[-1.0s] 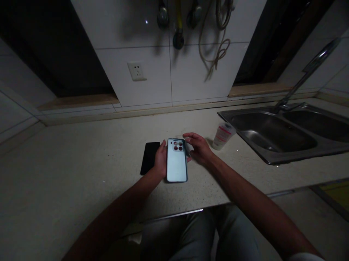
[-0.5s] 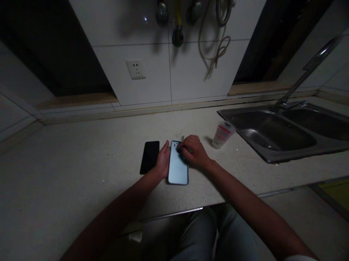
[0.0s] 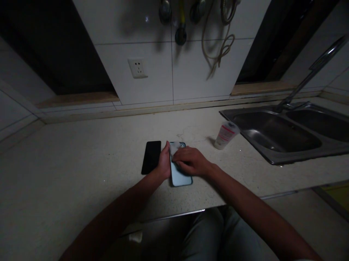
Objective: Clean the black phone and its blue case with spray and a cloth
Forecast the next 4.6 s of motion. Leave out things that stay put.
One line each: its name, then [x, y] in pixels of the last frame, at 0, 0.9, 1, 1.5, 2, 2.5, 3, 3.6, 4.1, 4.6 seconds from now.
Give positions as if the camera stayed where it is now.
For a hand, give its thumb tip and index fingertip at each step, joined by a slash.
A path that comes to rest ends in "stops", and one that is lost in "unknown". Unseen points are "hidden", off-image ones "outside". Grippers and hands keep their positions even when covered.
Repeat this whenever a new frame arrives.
small gray cleaning cloth: [174, 149] [180, 144] [179, 144] [169, 164] [179, 172] [181, 149] [174, 161] [177, 171] [183, 161] [182, 150]
left hand: [170, 142]/[184, 142] [171, 141]/[183, 142] [171, 141]/[183, 142] [171, 141]/[182, 144] [172, 142]/[185, 142] [174, 141]/[185, 143] [173, 142]/[181, 147] [174, 140]/[183, 146] [174, 141]/[184, 146] [177, 142]/[186, 151]
right hand: [178, 163]/[172, 164] [186, 144]/[183, 141] [185, 145]/[182, 140] [177, 169]/[173, 171] [177, 165]/[188, 172] [184, 149]/[180, 146] [177, 170]/[181, 175] [174, 173]/[174, 169] [182, 161]/[186, 162] [181, 151]/[180, 151]

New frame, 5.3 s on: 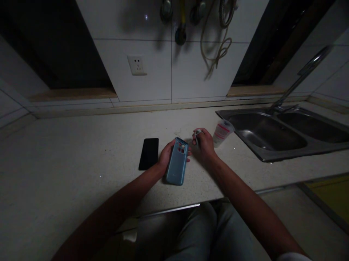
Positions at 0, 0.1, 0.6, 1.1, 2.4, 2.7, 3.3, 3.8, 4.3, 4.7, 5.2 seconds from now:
blue cartoon phone case: [178, 161] [178, 161] [185, 162] [188, 157] [184, 158] [185, 159] [185, 162] [184, 160] [177, 154] stops
small gray cleaning cloth: [197, 136] [196, 137] [189, 146] hidden [192, 134] [183, 141] [177, 142] [182, 142] [181, 152] [172, 157] [181, 158]
left hand: [175, 141]/[186, 144] [176, 140]/[186, 145] [182, 143]/[180, 141] [176, 139]/[182, 140] [174, 139]/[188, 140] [177, 140]/[186, 141] [177, 141]/[189, 142] [174, 140]/[185, 140] [165, 137]/[177, 135] [169, 138]/[178, 140] [166, 138]/[179, 136]
right hand: [196, 133]/[196, 132] [194, 133]/[193, 133] [184, 138]/[181, 139] [188, 140]/[185, 137] [193, 136]/[197, 125] [185, 140]/[181, 131] [181, 145]/[176, 143] [183, 143]/[178, 142] [183, 152]/[178, 152] [174, 158]/[168, 159] [184, 159]/[182, 160]

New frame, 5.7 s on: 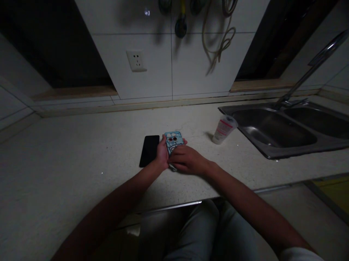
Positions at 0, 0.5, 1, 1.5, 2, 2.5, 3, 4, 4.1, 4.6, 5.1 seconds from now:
blue cartoon phone case: [176, 150] [185, 159] [183, 157] [180, 155] [176, 152] [181, 155] [187, 158] [193, 162] stops
small gray cleaning cloth: [172, 166] [179, 144] [184, 141] [180, 152] [171, 171] [183, 145] [194, 142] [188, 141] [189, 141] [191, 142] [191, 145]
left hand: [165, 135]/[179, 133] [175, 135]/[184, 139] [174, 136]/[188, 138] [170, 135]/[183, 135] [167, 134]/[181, 134] [172, 135]/[185, 135] [179, 137]/[185, 139] [185, 148]/[185, 137] [179, 146]/[181, 134] [162, 141]/[147, 132] [166, 143]/[156, 139]
right hand: [171, 164]/[168, 165] [179, 140]/[174, 139] [191, 136]/[186, 137] [187, 151]/[184, 155] [177, 166]/[176, 173] [190, 140]/[185, 140] [199, 132]/[197, 130] [193, 134]/[193, 131] [193, 134]/[193, 131] [193, 134]/[193, 131] [191, 134]/[191, 134]

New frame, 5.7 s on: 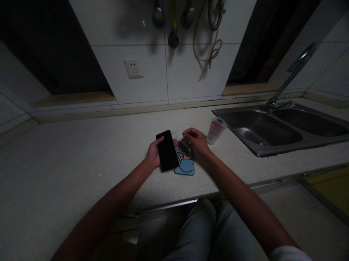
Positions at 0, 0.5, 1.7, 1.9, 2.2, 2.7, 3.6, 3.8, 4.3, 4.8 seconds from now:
black phone with white back: [167, 151] [172, 156] [171, 153] [173, 154] [174, 157] [172, 154] [170, 151] [170, 152] [172, 155] [173, 159]
small gray cleaning cloth: [185, 145] [187, 135] [171, 155] [171, 144] [170, 138] [172, 152] [174, 153] [174, 153] [175, 133] hidden
left hand: [164, 137]/[171, 138] [163, 136]/[179, 140] [162, 137]/[176, 138] [163, 137]/[176, 139] [163, 136]/[177, 138] [163, 136]/[176, 136] [159, 136]/[175, 136] [159, 136]/[174, 136] [164, 137]/[177, 139] [168, 138]/[182, 143]
right hand: [184, 136]/[184, 135] [186, 133]/[191, 123] [170, 161]/[182, 164] [173, 152]/[175, 154] [169, 156]/[164, 145] [171, 157]/[181, 162] unknown

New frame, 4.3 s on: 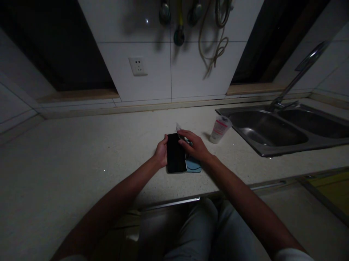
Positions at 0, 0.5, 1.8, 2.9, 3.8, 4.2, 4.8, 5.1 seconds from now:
small gray cleaning cloth: [179, 130] hidden [184, 140] [176, 134] [177, 139] [176, 139] [172, 145] [173, 151]
left hand: [167, 134]/[181, 137] [172, 136]/[186, 141] [177, 135]/[184, 148] [173, 137]/[186, 144] [171, 135]/[184, 141] [171, 136]/[185, 143] [170, 135]/[182, 142] [169, 135]/[183, 138]
right hand: [180, 142]/[176, 135] [178, 142]/[175, 132] [179, 141]/[182, 138] [179, 143]/[171, 139] [182, 141]/[175, 137] [179, 142]/[174, 134] [175, 150]/[168, 147] [177, 152]/[173, 152]

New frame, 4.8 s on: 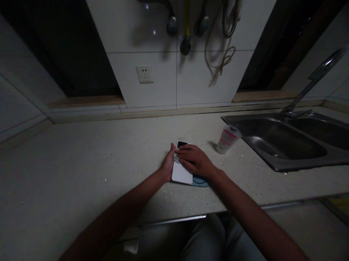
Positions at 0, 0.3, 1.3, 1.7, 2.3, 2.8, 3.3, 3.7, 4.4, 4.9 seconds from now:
black phone with white back: [183, 162] [183, 162] [184, 161] [180, 159] [181, 160] [182, 159] [176, 156] [177, 154] [177, 147] [178, 143]
small gray cleaning cloth: [177, 156] [179, 162] [181, 145] [176, 152] [183, 149] [176, 144] [178, 163] [179, 160] [196, 161] [192, 161]
left hand: [175, 144]/[188, 153] [174, 144]/[189, 148] [176, 145]/[187, 150] [171, 143]/[188, 147] [173, 145]/[187, 148] [173, 144]/[187, 144] [167, 143]/[182, 142] [165, 140]/[182, 143] [169, 139]/[176, 143] [171, 141]/[172, 139]
right hand: [181, 161]/[173, 158] [183, 164]/[178, 163] [181, 156]/[177, 146] [176, 169]/[170, 168] [185, 154]/[184, 156] [178, 163]/[172, 153] [181, 176]/[185, 173] [182, 174]/[178, 163] [190, 159]/[188, 156] [194, 150]/[194, 154]

